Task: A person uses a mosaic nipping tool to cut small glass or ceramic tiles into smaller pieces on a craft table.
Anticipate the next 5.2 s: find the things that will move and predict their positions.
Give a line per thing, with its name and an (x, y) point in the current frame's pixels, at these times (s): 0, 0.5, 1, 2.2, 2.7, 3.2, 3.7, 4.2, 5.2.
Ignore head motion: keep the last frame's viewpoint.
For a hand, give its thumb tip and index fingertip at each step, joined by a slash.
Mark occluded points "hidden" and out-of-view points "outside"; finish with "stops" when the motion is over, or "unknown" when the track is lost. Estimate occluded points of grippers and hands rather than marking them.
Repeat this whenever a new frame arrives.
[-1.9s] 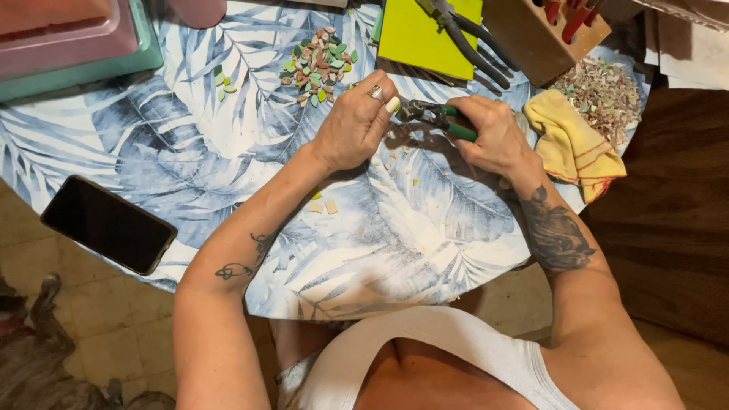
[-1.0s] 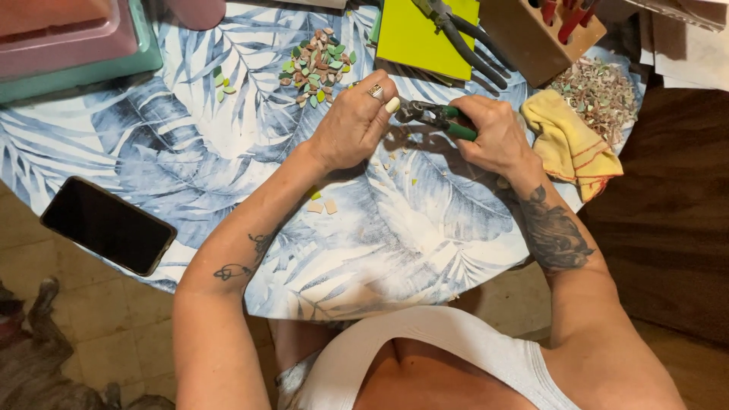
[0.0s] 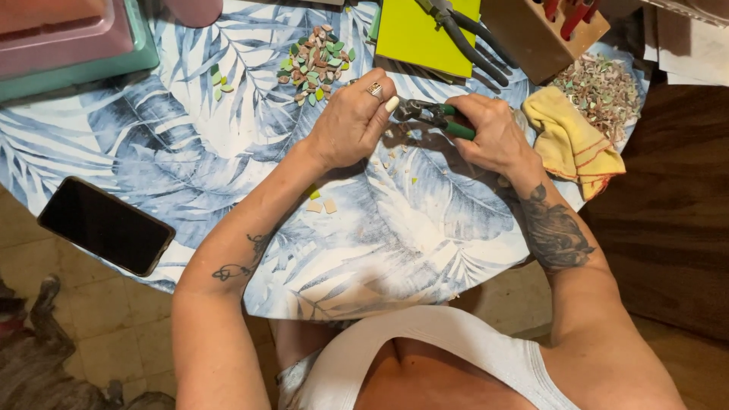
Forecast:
green-handled mosaic nippers: (437, 116) (439, 117) (439, 115) (439, 116) (439, 116) (440, 115) (468, 97) (482, 80) (478, 73)
small lime-green tile piece: hidden hidden (397, 105) (398, 108) (396, 109) (398, 108) (412, 102) (375, 85) (375, 85)
left hand: (391, 101)/(384, 108) (393, 100)/(384, 112) (391, 99)/(383, 114) (388, 103)/(384, 110) (387, 101)/(384, 113) (390, 102)/(388, 110) (409, 94)/(404, 110) (352, 58)/(344, 57) (330, 160)/(311, 144)
right hand: (455, 129)/(446, 110) (456, 126)/(449, 117) (457, 128)/(450, 119) (457, 131)/(448, 109) (458, 127)/(450, 116) (457, 121)/(456, 120) (461, 118)/(461, 103) (479, 105)/(462, 110) (464, 103)/(466, 122)

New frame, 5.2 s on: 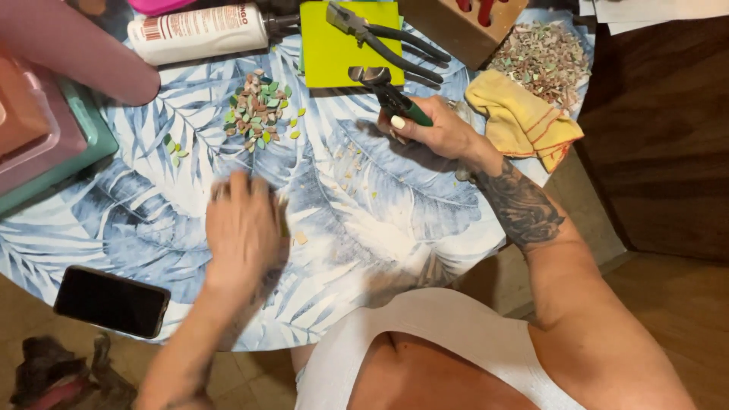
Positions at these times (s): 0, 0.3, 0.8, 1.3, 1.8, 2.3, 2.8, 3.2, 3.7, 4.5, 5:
green-handled mosaic nippers: (391, 95) (391, 94) (385, 110) (390, 100) (386, 107) (389, 109) stops
small lime-green tile piece: hidden hidden (319, 117) (332, 94) (337, 101) (339, 106) (339, 106) (338, 108) (335, 108) (337, 110) (339, 114)
left hand: (282, 202)/(262, 190) (268, 221)/(269, 208) (313, 112)/(318, 96) (326, 93)/(325, 82) (332, 98)/(332, 86) (334, 104)/(333, 92) (332, 103)/(333, 93) (332, 104)/(332, 94) (331, 105)/(331, 96) stops
right hand: (385, 125)/(393, 141) (387, 119)/(396, 137) (389, 130)/(384, 117) (407, 122)/(399, 99) (403, 128)/(395, 100) (408, 125)/(400, 105) (405, 123)/(401, 105) (403, 122)/(403, 108) (403, 124)/(408, 115) (401, 121)/(394, 97) (401, 116)/(404, 106)

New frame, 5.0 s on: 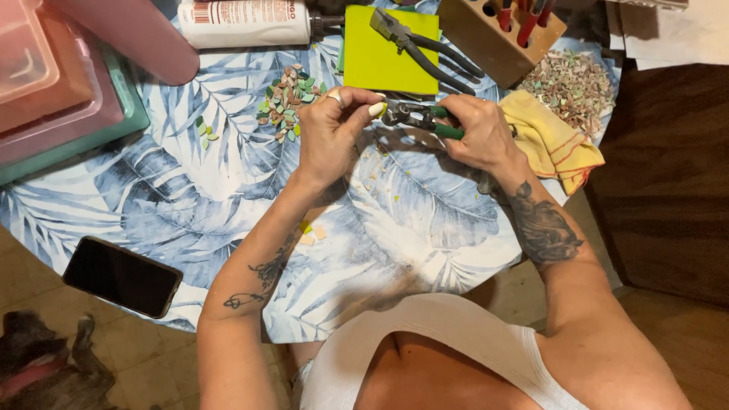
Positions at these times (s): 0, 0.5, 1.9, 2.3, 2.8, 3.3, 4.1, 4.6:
left hand: (377, 105)/(378, 98) (371, 107)/(375, 101) (366, 107)/(375, 102) (368, 107)/(376, 100) (374, 108)/(376, 116) (370, 114)/(366, 122) (368, 108)/(366, 101) (368, 103)/(370, 94)

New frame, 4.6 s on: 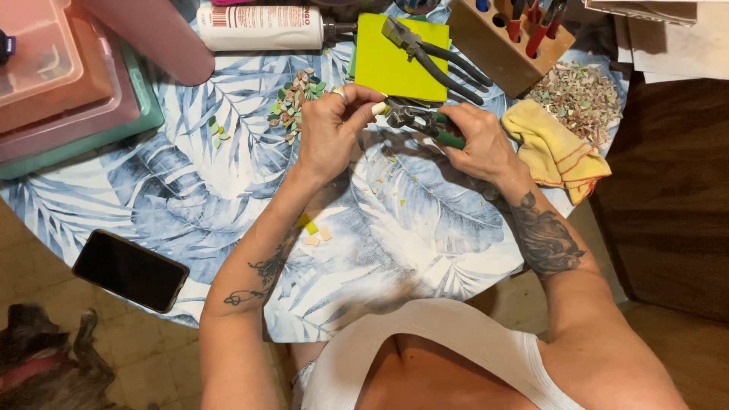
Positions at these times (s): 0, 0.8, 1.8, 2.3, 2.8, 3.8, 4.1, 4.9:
small lime-green tile piece: (385, 109) (388, 116) (388, 117) (386, 118) (385, 124) stops
left hand: (379, 106)/(381, 98) (381, 107)/(387, 101) (381, 110)/(383, 122) (380, 112)/(380, 120) (379, 120)/(376, 125) (380, 115)/(382, 126) (381, 117)/(383, 126) (377, 122)/(375, 129)

